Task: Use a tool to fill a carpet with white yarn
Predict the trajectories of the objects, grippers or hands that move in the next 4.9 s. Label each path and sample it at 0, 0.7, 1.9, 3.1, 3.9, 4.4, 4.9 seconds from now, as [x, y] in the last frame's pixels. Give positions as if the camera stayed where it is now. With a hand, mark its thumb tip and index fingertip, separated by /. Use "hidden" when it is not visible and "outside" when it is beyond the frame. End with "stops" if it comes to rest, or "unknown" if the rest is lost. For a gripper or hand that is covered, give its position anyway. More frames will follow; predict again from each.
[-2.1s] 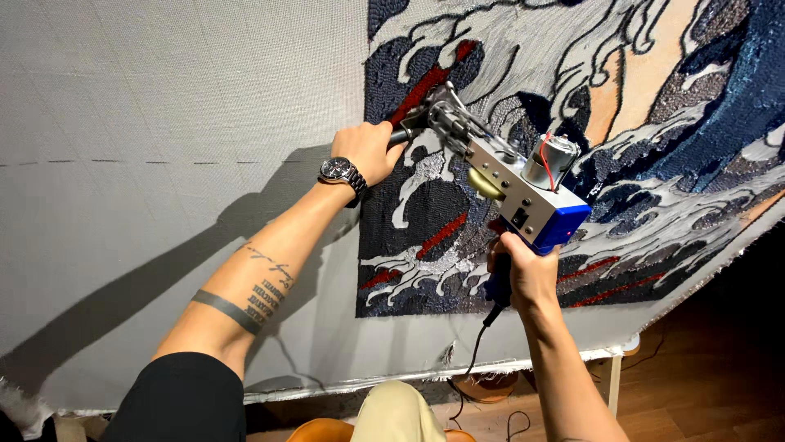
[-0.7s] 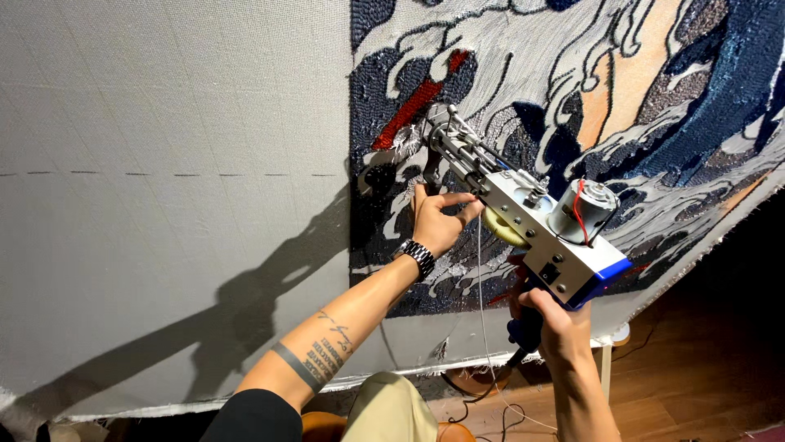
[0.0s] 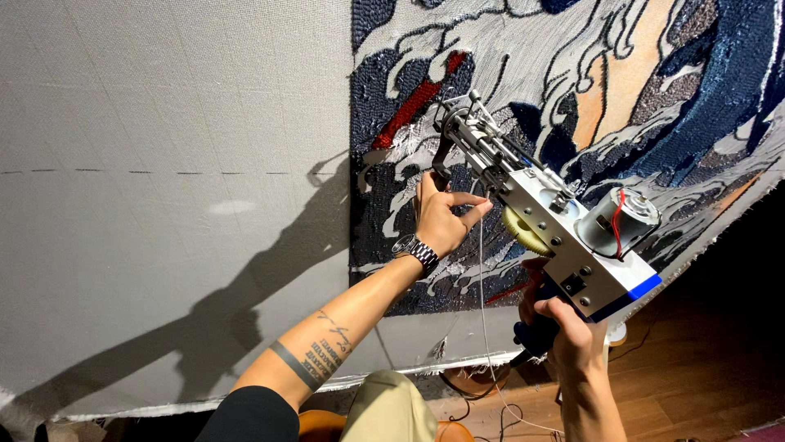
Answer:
silver and blue tufting gun: [554, 231] [540, 236] [516, 218] [492, 203] [502, 190] [502, 189] [512, 202]
white yarn strand: [482, 276] [476, 280] [463, 273] [461, 273] hidden hidden [477, 259]
left hand: [489, 206]/[485, 201] [462, 220]/[445, 224] [426, 213]/[407, 215] [376, 156]/[367, 153] [377, 142]/[369, 139] [381, 140]/[370, 139] [458, 196]/[439, 181]
right hand: [540, 302]/[530, 271] [534, 311]/[526, 287] [507, 291]/[508, 286] [481, 274]/[483, 282] [482, 260]/[484, 273] [484, 257]/[485, 271] [493, 263]/[495, 275]

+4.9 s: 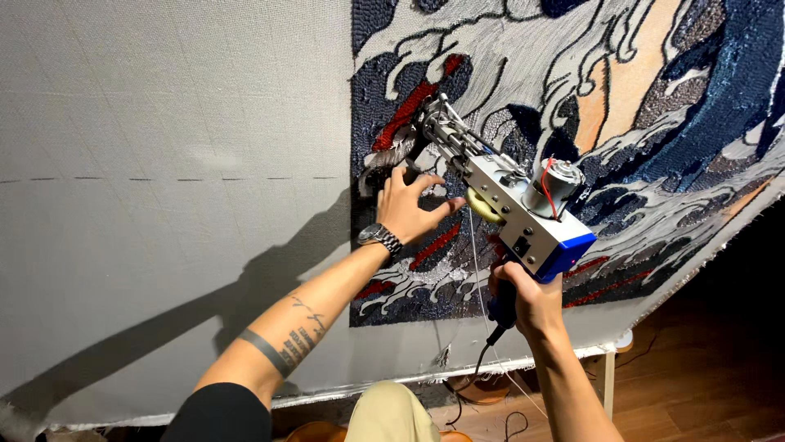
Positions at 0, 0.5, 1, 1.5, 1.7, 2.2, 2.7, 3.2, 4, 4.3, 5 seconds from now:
silver and blue tufting gun: [513, 206] [530, 234] [547, 236] [554, 245] [545, 244] [538, 246] [528, 241] [508, 217] [505, 196] [507, 192] [513, 188]
white yarn strand: [476, 264] [485, 285] [499, 283] [488, 286] [479, 290] [473, 299] [472, 299] [473, 281] hidden hidden hidden
left hand: [458, 200]/[439, 186] [474, 205]/[468, 198] [488, 202]/[482, 201] [490, 215]/[484, 212] [483, 224]/[478, 220] [475, 237]/[473, 233] [470, 236]/[467, 231] [410, 197]/[395, 188] [393, 159]/[378, 160] [394, 153]/[379, 154] [399, 150]/[385, 145]
right hand: [493, 269]/[495, 281] [517, 307]/[524, 306] [529, 315]/[535, 308] [536, 319]/[529, 286] [532, 321]/[521, 288] [528, 324]/[518, 298] [521, 316]/[512, 291] [498, 288]/[498, 279] [493, 267]/[487, 249] [494, 264]/[488, 245] [493, 255]/[494, 251]

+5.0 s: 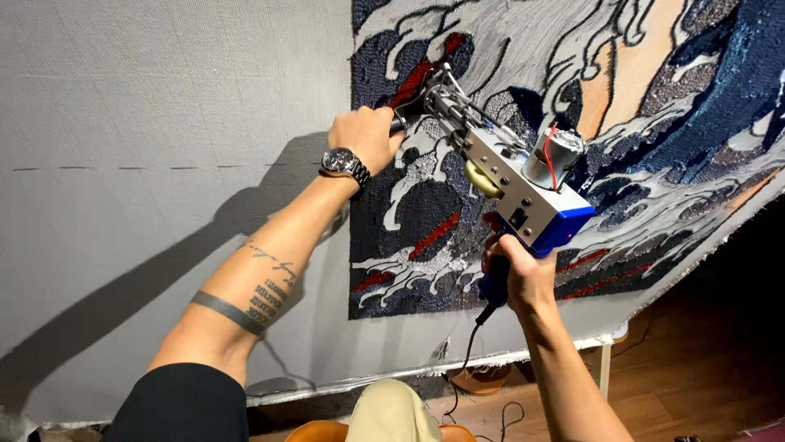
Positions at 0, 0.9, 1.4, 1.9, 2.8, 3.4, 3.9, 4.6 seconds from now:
silver and blue tufting gun: [513, 177] [534, 222] [546, 228] [554, 233] [526, 241] stops
white yarn strand: hidden [502, 274] hidden hidden [481, 282] [478, 294] stops
left hand: [400, 138]/[385, 133] [478, 206]/[474, 192] [468, 201]/[465, 182] [492, 199]/[485, 197] [473, 222]/[469, 219] [473, 225]/[468, 221] [475, 228]/[469, 221] [470, 232]/[466, 226]
right hand: [491, 244]/[492, 239] [518, 297]/[523, 285] [522, 307]/[523, 279] [529, 318]/[533, 293] [510, 322]/[516, 320] [489, 320]/[492, 323] [497, 318]/[500, 319] [501, 321]/[500, 312]

